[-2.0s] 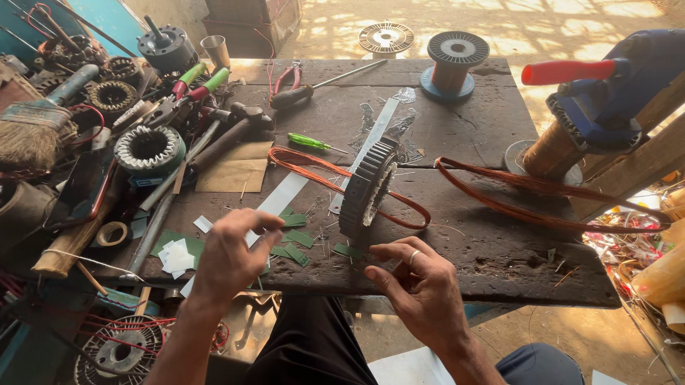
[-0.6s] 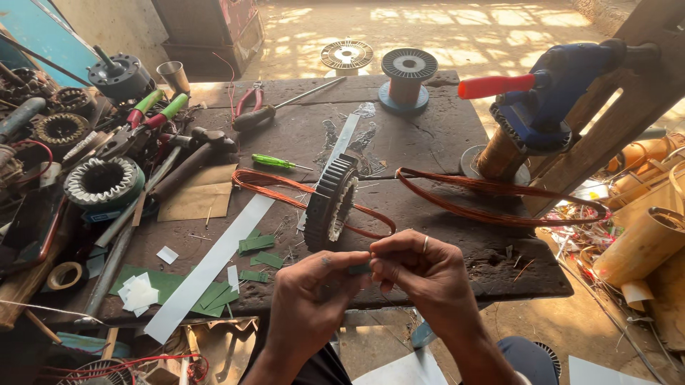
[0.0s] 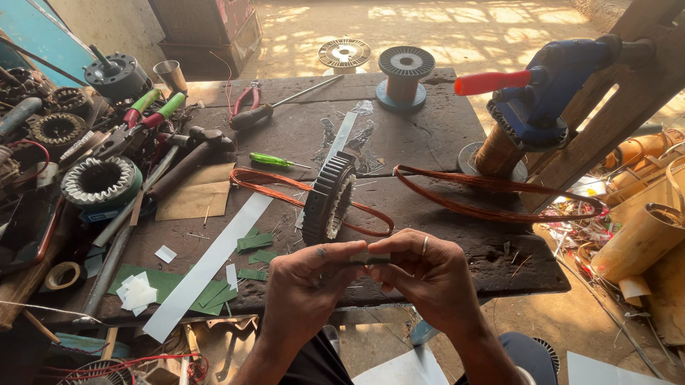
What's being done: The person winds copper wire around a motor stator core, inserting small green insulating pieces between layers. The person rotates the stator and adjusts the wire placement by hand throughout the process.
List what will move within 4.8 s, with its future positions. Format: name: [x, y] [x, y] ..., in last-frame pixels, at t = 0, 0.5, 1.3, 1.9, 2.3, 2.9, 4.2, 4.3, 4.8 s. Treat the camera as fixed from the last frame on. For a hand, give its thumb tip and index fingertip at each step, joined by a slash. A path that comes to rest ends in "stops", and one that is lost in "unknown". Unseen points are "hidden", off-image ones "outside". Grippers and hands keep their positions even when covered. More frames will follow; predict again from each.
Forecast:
small green insulating piece: [369, 259] [369, 263] [361, 244] [350, 219] [348, 217] hidden hidden hidden hidden
left hand: [360, 270]/[364, 247] [357, 270]/[362, 251] [330, 252]/[330, 235] [309, 212]/[315, 202] [308, 206]/[310, 199] stops
right hand: [377, 272]/[372, 248] [376, 272]/[371, 254] [373, 250]/[372, 244] [353, 224]/[358, 218] [350, 222]/[356, 218] [344, 224]/[350, 216] [347, 217]/[346, 205] [347, 213]/[349, 204] [373, 234]/[378, 203]

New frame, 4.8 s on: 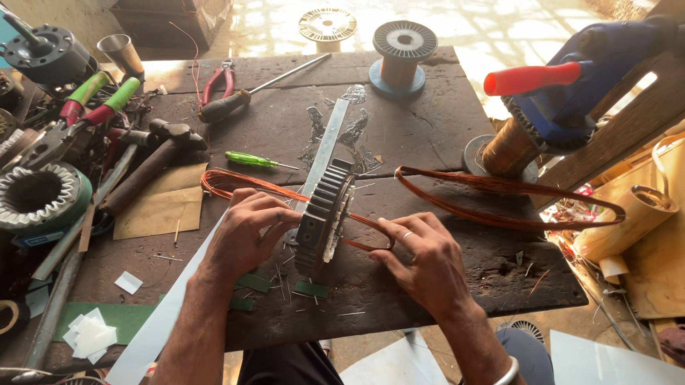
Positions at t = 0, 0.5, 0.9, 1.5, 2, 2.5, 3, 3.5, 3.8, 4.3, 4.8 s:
dark ribbed stator core: [324, 217] [326, 224] [325, 225] [352, 248] [397, 294] [420, 335] [408, 283] [420, 269] [420, 267] [409, 270] [406, 266]
copper wire coil: [291, 203] [285, 199] [268, 184] [298, 214] [347, 231] [353, 221] [344, 204] [347, 195] [347, 193] [343, 190] [341, 184]
left hand: [297, 224]/[301, 219] [283, 224]/[287, 215] [304, 227]/[317, 208] [363, 262]/[358, 258] [401, 308]/[388, 302] [432, 362]/[412, 327] [418, 296]/[400, 291] [440, 273]/[401, 265] [436, 273]/[400, 261] [425, 260]/[394, 271] [422, 255]/[393, 266]
right hand: [374, 256]/[379, 222] [361, 257]/[358, 220] [364, 258]/[369, 249] [394, 306]/[401, 297] [407, 369]/[414, 356] [406, 354]/[414, 339] [408, 335]/[395, 324] [402, 344]/[398, 320] [400, 335]/[399, 319] [406, 318]/[403, 311] [399, 315]/[399, 310]

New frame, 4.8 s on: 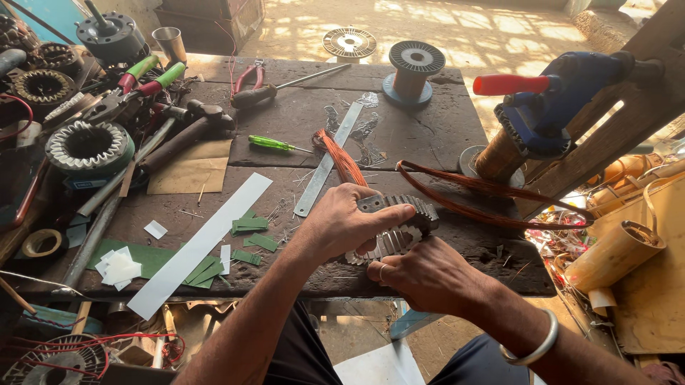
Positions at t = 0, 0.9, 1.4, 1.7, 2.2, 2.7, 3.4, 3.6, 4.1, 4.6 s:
dark ribbed stator core: [392, 227] [389, 227] [390, 228] [387, 229] [386, 230] [410, 255] [435, 264] [436, 244] [512, 223] [363, 217]
copper wire coil: [347, 169] [348, 171] [348, 172] [348, 172] [348, 170] [343, 202] [314, 283] [303, 297] [369, 276] [382, 299]
small green screwdriver: [274, 143] [274, 143] [274, 143] [274, 143] [274, 143] [271, 153] [259, 156] stops
left hand: [405, 214]/[381, 229] [400, 209]/[382, 228] [398, 210]/[380, 229] [398, 211]/[381, 230] [396, 214]/[379, 234] [427, 269]/[403, 265] [487, 359]/[420, 260] [475, 343]/[429, 238] [124, 317]/[136, 298] [235, 297]/[238, 276]
right hand: [383, 277]/[383, 275] [377, 285]/[434, 199] [380, 273]/[433, 197] [378, 265]/[409, 218] [375, 266]/[406, 217] [447, 257]/[445, 234] [465, 234]/[451, 207] [478, 201]/[456, 175] [489, 145]/[460, 139] [337, 188]/[319, 186]

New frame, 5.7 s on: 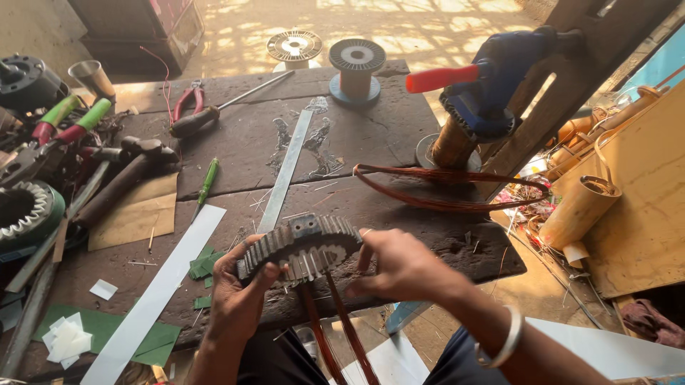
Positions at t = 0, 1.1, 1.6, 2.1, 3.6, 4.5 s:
dark ribbed stator core: [301, 249] [324, 246] [338, 244] [338, 245] [332, 242] [330, 241]
copper wire coil: [334, 332] [335, 329] [343, 322] [346, 321] [372, 342] [385, 340]
copper wire coil: [452, 189] [452, 189] [438, 194] [351, 181] stops
left hand: [275, 266]/[282, 246] [316, 256]/[316, 243] [336, 253]/[331, 237] [335, 252]/[329, 242] [318, 241]/[322, 235] [321, 253]/[323, 241]
right hand: [354, 287]/[361, 263] [337, 77]/[350, 66] [596, 156]/[592, 162] [481, 196]/[490, 182] [355, 286]/[358, 272] [361, 281]/[357, 268]

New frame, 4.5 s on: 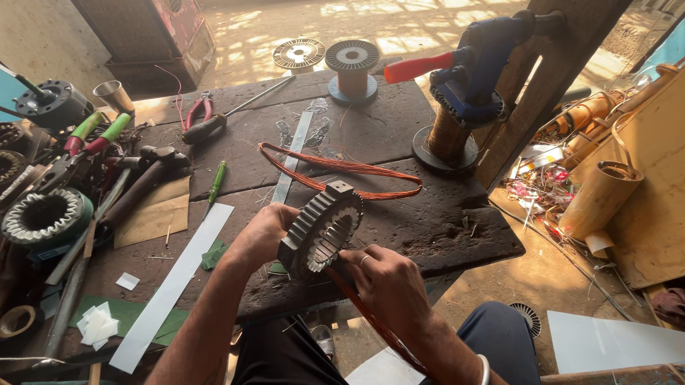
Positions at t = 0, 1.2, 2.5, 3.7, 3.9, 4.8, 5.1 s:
dark ribbed stator core: [321, 230] [322, 231] [322, 225] [324, 207] [325, 208] [322, 207] [320, 206]
copper wire coil: [372, 319] [413, 316] [359, 309] [344, 248] [342, 248] [342, 250] [340, 263]
left hand: [314, 242]/[317, 232] [305, 286]/[305, 244] [318, 258]/[304, 229] [324, 235]/[311, 223] [325, 236]/[313, 221] [320, 235]/[308, 210] [320, 234]/[309, 214]
right hand: [349, 265]/[345, 253] [331, 286]/[327, 266] [322, 282]/[324, 269] [322, 265]/[333, 247] [322, 263]/[332, 247] [317, 259]/[325, 251] [317, 259]/[325, 253]

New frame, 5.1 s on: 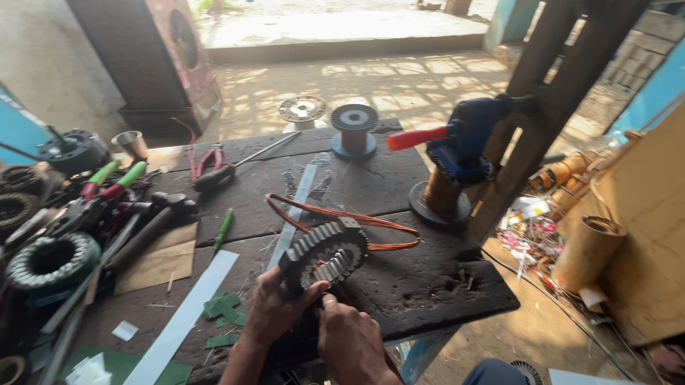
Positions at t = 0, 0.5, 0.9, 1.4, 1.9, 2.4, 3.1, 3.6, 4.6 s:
dark ribbed stator core: [324, 257] [318, 257] [308, 252] [315, 256] [315, 243] [317, 243] [315, 241] [320, 240] [321, 241]
copper wire coil: [342, 315] [338, 343] [354, 346] outside [352, 379] [351, 352] [349, 356] [343, 374] [363, 365]
left hand: [325, 286]/[313, 265] [322, 285]/[312, 270] [318, 290]/[309, 280] [316, 288]/[308, 268] [314, 278]/[303, 255] [317, 278]/[303, 257] [314, 278]/[301, 255] [314, 275]/[300, 256] [319, 274]/[303, 252]
right hand: [320, 311]/[327, 303] [320, 281]/[343, 238] [277, 275]/[305, 178] [265, 313]/[280, 237] [293, 314]/[300, 258] [329, 272]/[367, 225] [314, 301]/[340, 248] [300, 317]/[308, 281] [322, 304]/[328, 281]

